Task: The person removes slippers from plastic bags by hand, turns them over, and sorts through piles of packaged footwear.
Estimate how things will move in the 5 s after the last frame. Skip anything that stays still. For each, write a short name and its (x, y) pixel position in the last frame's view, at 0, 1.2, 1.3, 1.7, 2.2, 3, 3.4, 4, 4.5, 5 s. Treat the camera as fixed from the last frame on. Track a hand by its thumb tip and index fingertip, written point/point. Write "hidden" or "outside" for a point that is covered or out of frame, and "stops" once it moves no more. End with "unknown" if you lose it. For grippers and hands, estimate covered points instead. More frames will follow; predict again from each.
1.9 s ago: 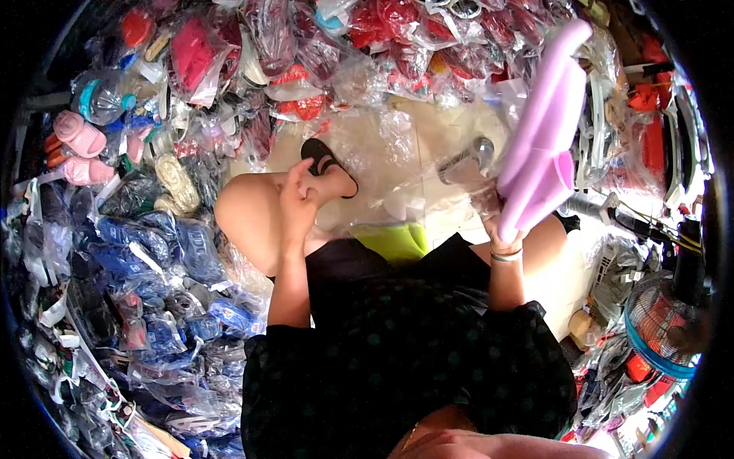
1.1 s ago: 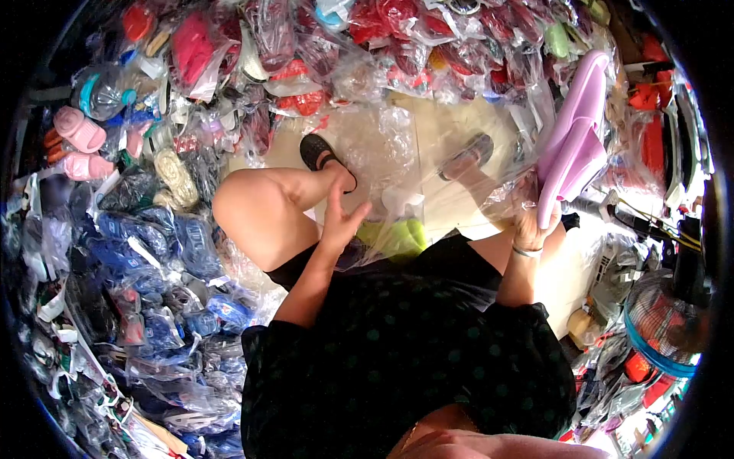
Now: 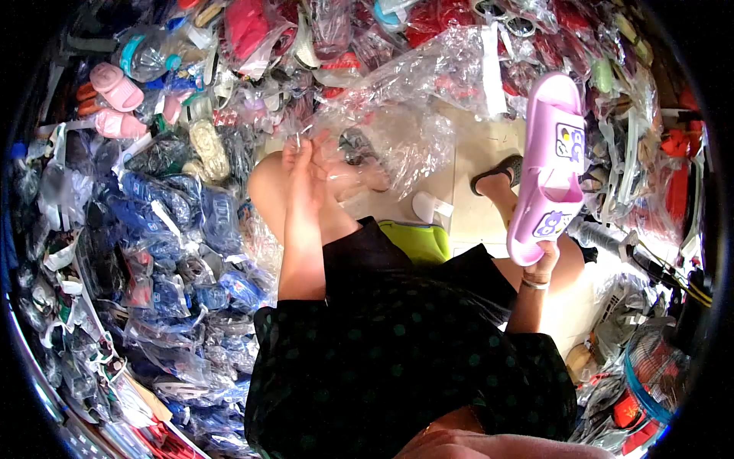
pair of pink slippers with purple bears: (550, 172) (425, 230) (423, 222) (436, 203) (444, 206) (425, 206) (426, 209) (421, 198) (436, 191) (415, 197)
clear plastic bag with wide white strip: (401, 103) (417, 95) (412, 95) (415, 100) (394, 100) (401, 99) (406, 99) (411, 101) (412, 109) (392, 122)
left hand: (305, 141)/(306, 135) (352, 160)/(367, 142) (352, 162)/(370, 144) (391, 195)/(397, 191) (366, 207)/(364, 175) (364, 163)/(361, 148) (398, 161)/(398, 150) (396, 156)/(392, 148) (402, 176)/(402, 170) (396, 193)/(402, 188)
right hand: (538, 241)/(539, 211) (471, 283)/(449, 248) (459, 276)/(449, 239) (456, 261)/(462, 228) (469, 267)/(460, 235) (461, 259)/(458, 223) (455, 255)/(466, 223) (451, 246)/(460, 210) (461, 241)/(467, 205) (447, 237)/(448, 203)

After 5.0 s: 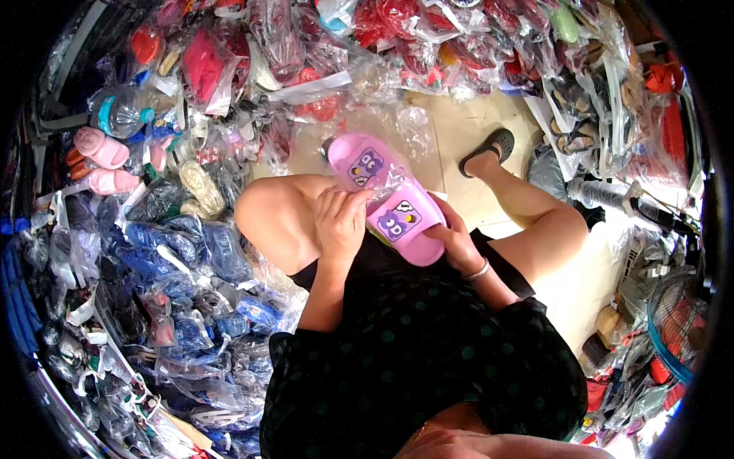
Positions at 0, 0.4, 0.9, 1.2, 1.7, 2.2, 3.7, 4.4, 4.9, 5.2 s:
pair of pink slippers with purple bears: (389, 197) (383, 194) (387, 186) (380, 171) (400, 159) (385, 156) (398, 140) (404, 137) stops
clear plastic bag with wide white strip: (344, 132) (340, 134) (329, 150) (351, 140) (379, 133) (359, 138) (388, 140) (393, 141) (396, 134) (394, 134)
left hand: (364, 200)/(367, 194) (367, 211)/(371, 207) (409, 223)/(395, 184) (436, 213)/(435, 208) (409, 226)/(402, 218) (439, 249)/(438, 235) (368, 209)/(359, 178) (379, 166)/(372, 157) (378, 154)/(371, 146) (374, 160)/(368, 157)
right hand: (427, 231)/(425, 196) (421, 227)/(416, 198) (417, 225)/(427, 186) (414, 220)/(423, 191) (431, 199)/(432, 176) (424, 196)/(428, 170) (439, 187)/(438, 168) (447, 192)/(448, 173) (455, 192)/(449, 169) (438, 193)/(438, 174)

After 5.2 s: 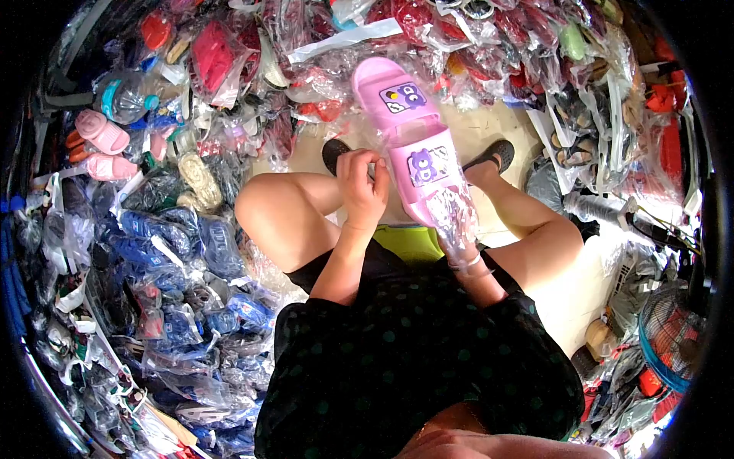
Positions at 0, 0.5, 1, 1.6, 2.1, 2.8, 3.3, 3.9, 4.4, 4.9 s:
pair of pink slippers with purple bears: (413, 139) (411, 136) (418, 133) (411, 131) (406, 135) (393, 144) (387, 153) (384, 156) (374, 162) (369, 155)
clear plastic bag with wide white strip: (401, 138) (403, 137) (405, 137) (403, 142) (397, 142) (383, 150) (378, 155) (387, 162) (371, 167) (369, 166)
left hand: (381, 162)/(375, 158) (370, 158)/(376, 143) (378, 184)/(385, 161) (383, 185)/(377, 178) (407, 164)/(407, 148) (388, 179)/(370, 164) (377, 180)/(370, 176) (415, 179)/(413, 175) (418, 170)/(416, 165) (409, 188)/(417, 180)
right hand: (441, 199)/(441, 180) (453, 201)/(456, 172) (446, 193)/(449, 172) (443, 189)/(445, 168) (439, 193)/(447, 166) (434, 194)/(438, 169) (431, 196)/(432, 178) (426, 201)/(432, 176) (419, 203)/(426, 175) (409, 212)/(411, 195)

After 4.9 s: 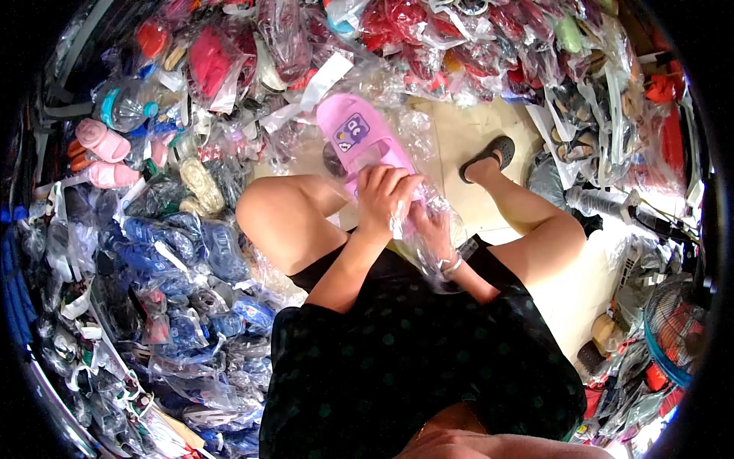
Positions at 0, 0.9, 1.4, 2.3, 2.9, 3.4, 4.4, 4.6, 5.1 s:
pair of pink slippers with purple bears: (369, 155) (391, 154) (384, 182) (527, 154) (531, 111) (532, 103) (542, 91) (541, 88) (551, 91)
clear plastic bag with wide white strip: (369, 166) (393, 163) (383, 184) (200, 149) hidden hidden hidden hidden hidden
clear plastic bag with red strip: hidden hidden hidden (396, 127) (374, 139) (368, 103) (425, 166) (426, 170) (398, 139)
left hand: (409, 187)/(417, 179) (396, 191)/(379, 170) (320, 153)/(308, 154) (161, 179)/(138, 200) (360, 156)/(351, 157) (329, 102)/(332, 97) (422, 204)/(418, 167) (405, 189)/(408, 163) (303, 169)/(309, 145)
right hand: (410, 211)/(412, 194) (424, 197)/(427, 175) (435, 216)/(433, 189) (562, 194)/(565, 179) (563, 143)/(559, 141) (560, 148)/(557, 136) (521, 140)/(517, 119) (519, 138)/(517, 117) (529, 138)/(527, 118)

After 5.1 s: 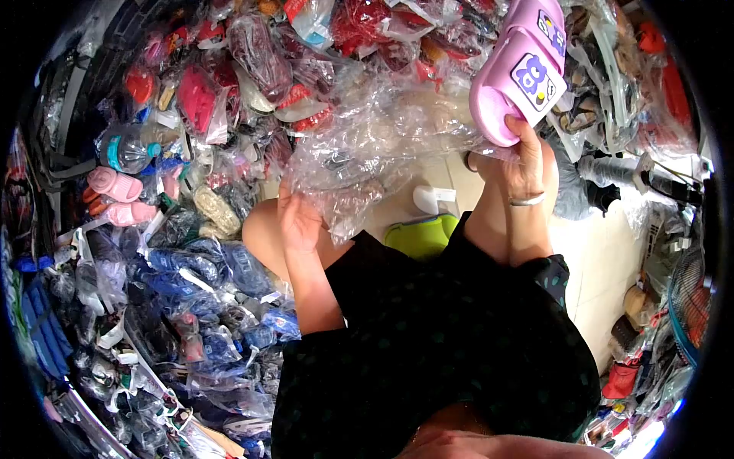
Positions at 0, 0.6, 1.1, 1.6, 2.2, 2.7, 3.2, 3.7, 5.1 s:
pair of pink slippers with purple bears: (524, 62) (512, 63) (544, 73) (560, 90) (541, 88) (517, 86) (528, 70) (552, 78) (518, 72)
clear plastic bag with red strip: (378, 143) (359, 160) (405, 154) (461, 164) (461, 164) (461, 164) hidden hidden hidden
crumpled clear plastic bag: hidden hidden hidden (416, 129) (374, 112) (391, 157) (418, 174) (381, 188) (433, 169)
left hand: (285, 193)/(290, 168) (263, 184)/(264, 180) (323, 172)/(316, 160) (412, 140)/(409, 133) (347, 124)/(343, 107) (351, 150)/(336, 134) (324, 155)/(308, 129) (252, 205)/(245, 164) (453, 261)/(463, 262)
right hand: (508, 119)/(505, 97) (498, 124)/(495, 96) (533, 131)/(535, 108) (557, 132)/(556, 126) (542, 142)/(544, 118) (530, 157)/(517, 130) (518, 130)/(508, 106) (529, 127)/(523, 105) (509, 130)/(490, 99)

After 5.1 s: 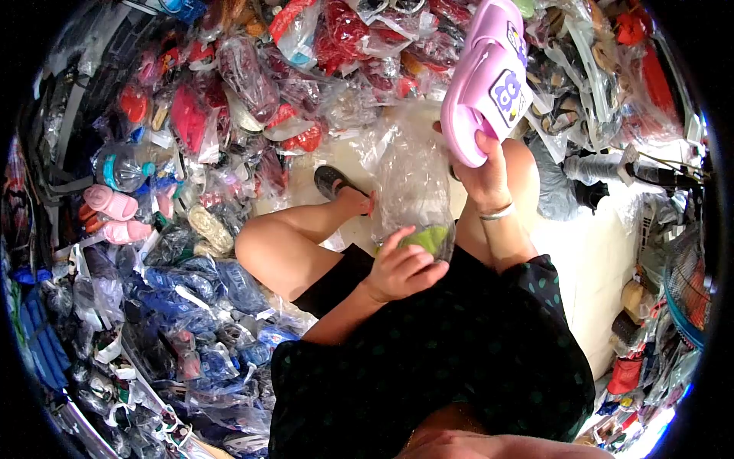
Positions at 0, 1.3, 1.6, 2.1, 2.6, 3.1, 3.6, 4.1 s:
pair of pink slippers with purple bears: (487, 78) (490, 79) (484, 81) (483, 77) (446, 83) (484, 76) (522, 82) (536, 90)
crumpled clear plastic bag: (411, 178) (400, 165) (402, 179) (374, 178) (376, 190) (415, 194) (425, 194) (396, 205)
left hand: (435, 265)/(444, 265) (358, 173)/(366, 170) (358, 167)/(369, 173) (296, 163)/(303, 159) (311, 169)/(311, 151) (379, 199)/(360, 160) (392, 223)/(396, 214) (325, 224)/(327, 210)
right hand: (480, 134)/(463, 107) (465, 137)/(465, 110) (460, 140)/(463, 112) (460, 138)/(466, 109) (454, 150)/(440, 124) (466, 135)/(465, 113) (495, 122)/(496, 106) (507, 120)/(515, 105)

